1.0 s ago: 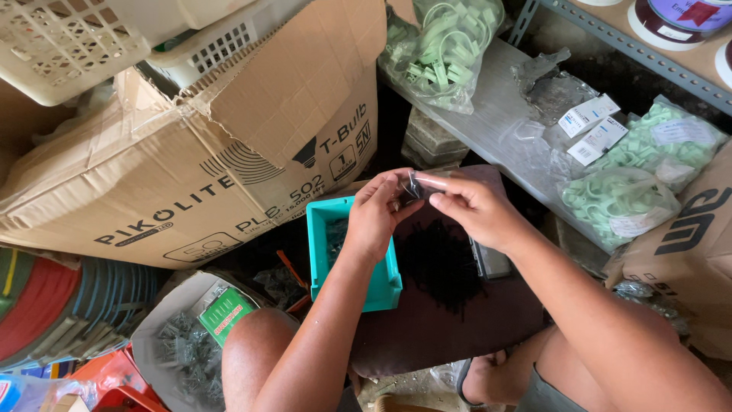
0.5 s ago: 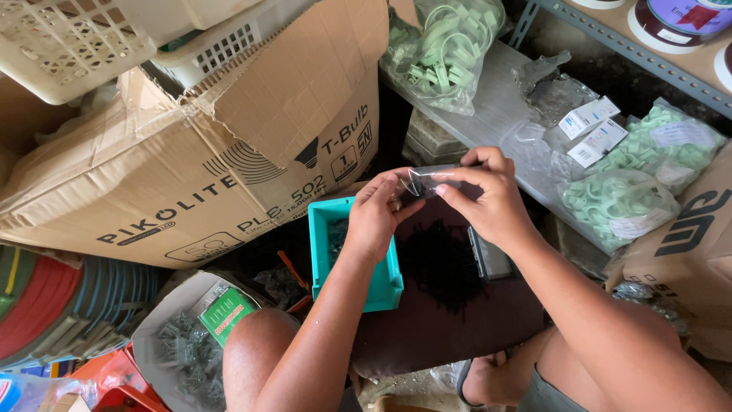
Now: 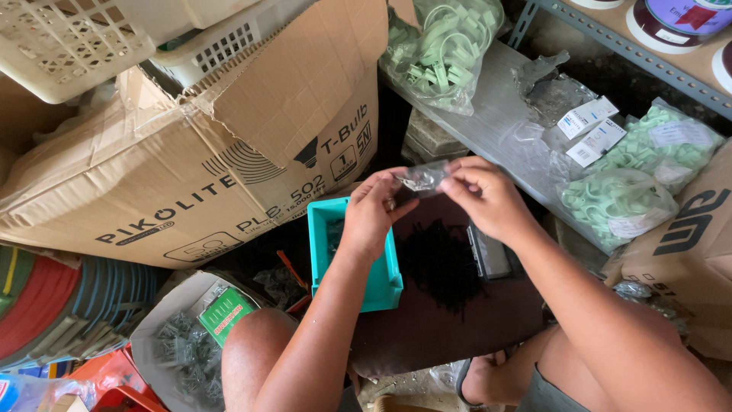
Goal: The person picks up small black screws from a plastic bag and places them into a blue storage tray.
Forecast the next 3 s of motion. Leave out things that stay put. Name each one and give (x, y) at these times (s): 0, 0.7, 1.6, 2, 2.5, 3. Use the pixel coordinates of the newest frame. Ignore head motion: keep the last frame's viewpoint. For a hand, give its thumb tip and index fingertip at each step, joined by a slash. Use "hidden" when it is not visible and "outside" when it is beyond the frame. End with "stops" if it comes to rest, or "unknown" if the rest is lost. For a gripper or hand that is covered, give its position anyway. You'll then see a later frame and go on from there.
left hand: (388, 177)/(403, 169) (376, 172)/(392, 166) (374, 172)/(391, 164) (377, 171)/(393, 163) (386, 173)/(401, 167) (393, 177)/(409, 169)
right hand: (442, 186)/(445, 185) (423, 260)/(419, 255) (415, 226)/(414, 225) (441, 181)/(445, 176) (458, 171)/(459, 160) (448, 181)/(438, 168)

